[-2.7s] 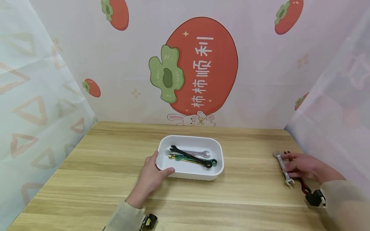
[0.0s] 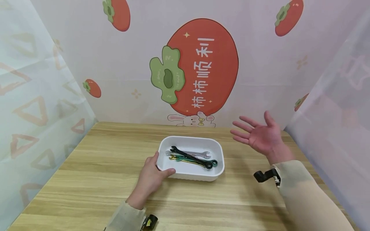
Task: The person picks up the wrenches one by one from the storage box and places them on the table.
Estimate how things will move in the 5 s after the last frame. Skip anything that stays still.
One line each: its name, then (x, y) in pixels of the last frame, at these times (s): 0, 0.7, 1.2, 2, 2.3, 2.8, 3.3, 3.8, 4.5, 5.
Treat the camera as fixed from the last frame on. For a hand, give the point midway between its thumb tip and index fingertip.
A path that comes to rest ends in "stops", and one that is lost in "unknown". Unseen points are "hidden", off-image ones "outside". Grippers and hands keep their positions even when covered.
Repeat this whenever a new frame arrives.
black combination wrench: (191, 157) (191, 157) (191, 157) (191, 157) (191, 157) (191, 157) (191, 158) (193, 156) (193, 152) (196, 147)
right hand: (253, 114) (220, 114) (206, 121) (192, 144) (190, 148) (190, 152) (191, 157) (193, 156) (194, 153) (195, 147)

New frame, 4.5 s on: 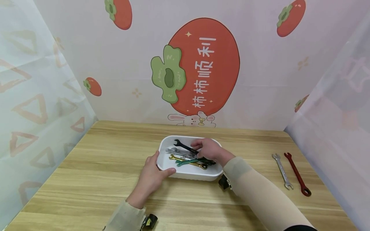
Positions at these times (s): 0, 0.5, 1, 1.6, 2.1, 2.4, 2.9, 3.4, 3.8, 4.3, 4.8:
black combination wrench: (194, 151) (197, 146) (201, 142) (208, 138) (225, 137) (237, 141) (253, 150) (262, 158) (268, 163) (273, 168) (273, 169)
right hand: (194, 152) (195, 147) (199, 141) (207, 136) (224, 134) (236, 139) (252, 147) (264, 154) (268, 159) (274, 164) (274, 165)

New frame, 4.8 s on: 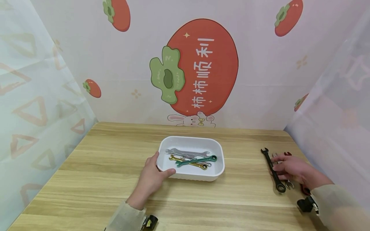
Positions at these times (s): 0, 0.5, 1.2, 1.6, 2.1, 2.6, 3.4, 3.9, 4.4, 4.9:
right hand: (274, 165) (274, 167) (278, 162) (274, 152) (273, 127) (249, 115) (195, 143) (190, 151) (190, 158) (193, 161)

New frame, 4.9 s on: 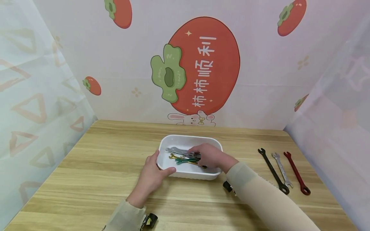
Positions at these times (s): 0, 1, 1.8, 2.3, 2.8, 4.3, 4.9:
small silver open-end wrench: (182, 153) (183, 153) (183, 152) (183, 153) (183, 151) (223, 135) (246, 151)
right hand: (193, 160) (193, 160) (191, 156) (193, 158) (193, 155) (233, 143) (256, 159)

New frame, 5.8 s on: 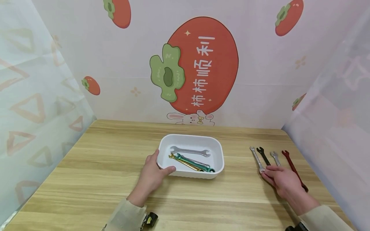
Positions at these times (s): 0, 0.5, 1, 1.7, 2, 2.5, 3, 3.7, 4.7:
black combination wrench: (271, 168) (271, 168) (271, 168) (271, 168) (272, 169) (274, 169) (274, 169) (280, 169) (281, 169)
small silver open-end wrench: (257, 160) (256, 161) (252, 162) (257, 162) (262, 163) (268, 163) (268, 163) (273, 165) (275, 167)
right hand: (266, 170) (267, 170) (262, 159) (255, 160) (260, 161) (265, 162) (264, 162) (268, 164) (269, 137)

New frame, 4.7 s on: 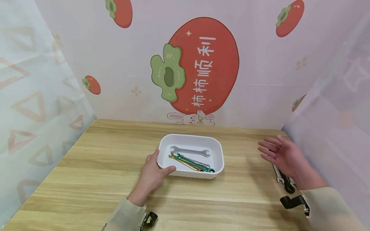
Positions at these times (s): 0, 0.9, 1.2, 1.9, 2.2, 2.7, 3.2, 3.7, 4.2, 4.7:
green combination wrench: (194, 162) (194, 162) (194, 162) (194, 162) (194, 162) (195, 159) (197, 154) (198, 153) (200, 146) (210, 139)
right hand: (269, 138) (201, 138) (191, 150) (190, 159) (191, 161) (194, 158) (195, 154) (194, 150) (197, 141) (210, 131)

